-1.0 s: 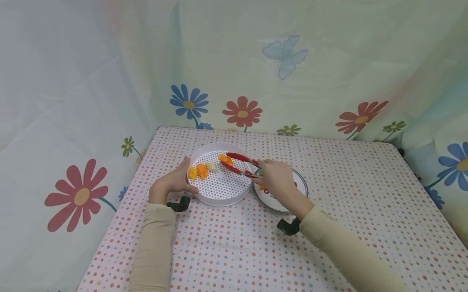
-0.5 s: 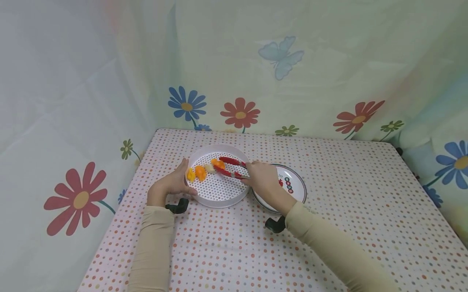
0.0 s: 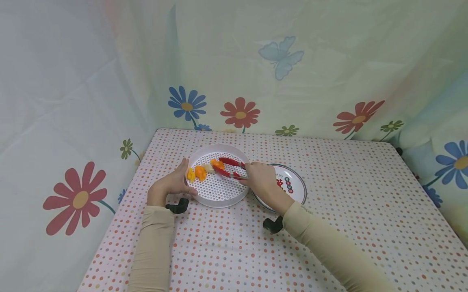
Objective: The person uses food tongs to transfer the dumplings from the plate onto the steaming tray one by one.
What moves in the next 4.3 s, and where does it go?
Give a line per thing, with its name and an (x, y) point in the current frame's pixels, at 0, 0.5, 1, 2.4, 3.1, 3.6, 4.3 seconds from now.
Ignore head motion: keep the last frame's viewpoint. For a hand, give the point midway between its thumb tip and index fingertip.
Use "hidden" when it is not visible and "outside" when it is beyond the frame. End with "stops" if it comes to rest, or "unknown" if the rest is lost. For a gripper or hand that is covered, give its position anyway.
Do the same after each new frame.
red and steel food tongs: (242, 172) (244, 171) (262, 177) (291, 201) (290, 201) (291, 202) (294, 202)
right hand: (255, 178) (257, 175) (278, 185) (309, 210) (307, 210) (307, 209) (311, 210)

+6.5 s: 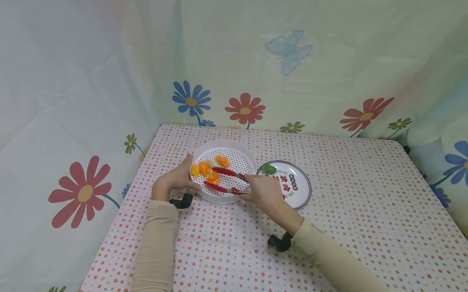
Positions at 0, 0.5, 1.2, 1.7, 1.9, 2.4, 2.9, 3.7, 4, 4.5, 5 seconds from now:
red and steel food tongs: (238, 184) (237, 183) (237, 184) (264, 181) (283, 183) (298, 190) (298, 197) (296, 190) stops
right hand: (252, 189) (251, 188) (251, 188) (281, 187) (302, 190) (315, 195) (315, 203) (313, 195) (312, 195) (312, 196) (316, 196)

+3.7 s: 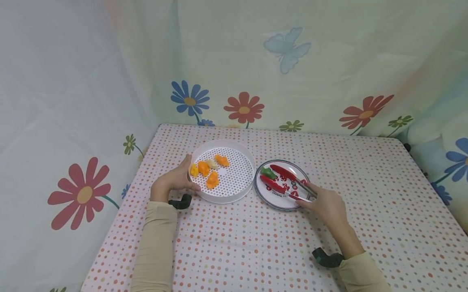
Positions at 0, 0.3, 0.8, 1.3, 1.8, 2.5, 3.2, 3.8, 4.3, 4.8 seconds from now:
red and steel food tongs: (295, 189) (295, 189) (295, 189) (297, 190) (298, 191) (300, 188) (282, 179) (267, 177) (261, 175) (257, 176)
green dumpling: (268, 173) (268, 173) (268, 173) (268, 173) (268, 173) (267, 170) (248, 165) (234, 169) (229, 172) (227, 174)
right hand: (312, 194) (312, 194) (312, 195) (316, 196) (316, 196) (318, 193) (302, 185) (283, 181) (275, 179) (270, 179)

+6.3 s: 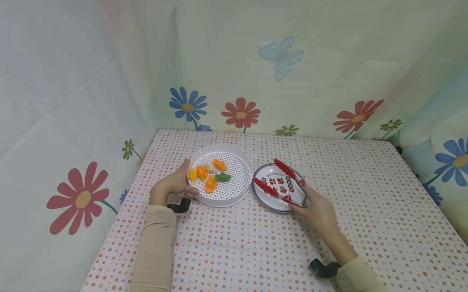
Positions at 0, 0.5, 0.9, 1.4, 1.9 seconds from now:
left hand: (205, 174) (205, 174) (205, 174) (205, 175) (206, 154)
right hand: (308, 194) (308, 195) (308, 196) (308, 197) (317, 180)

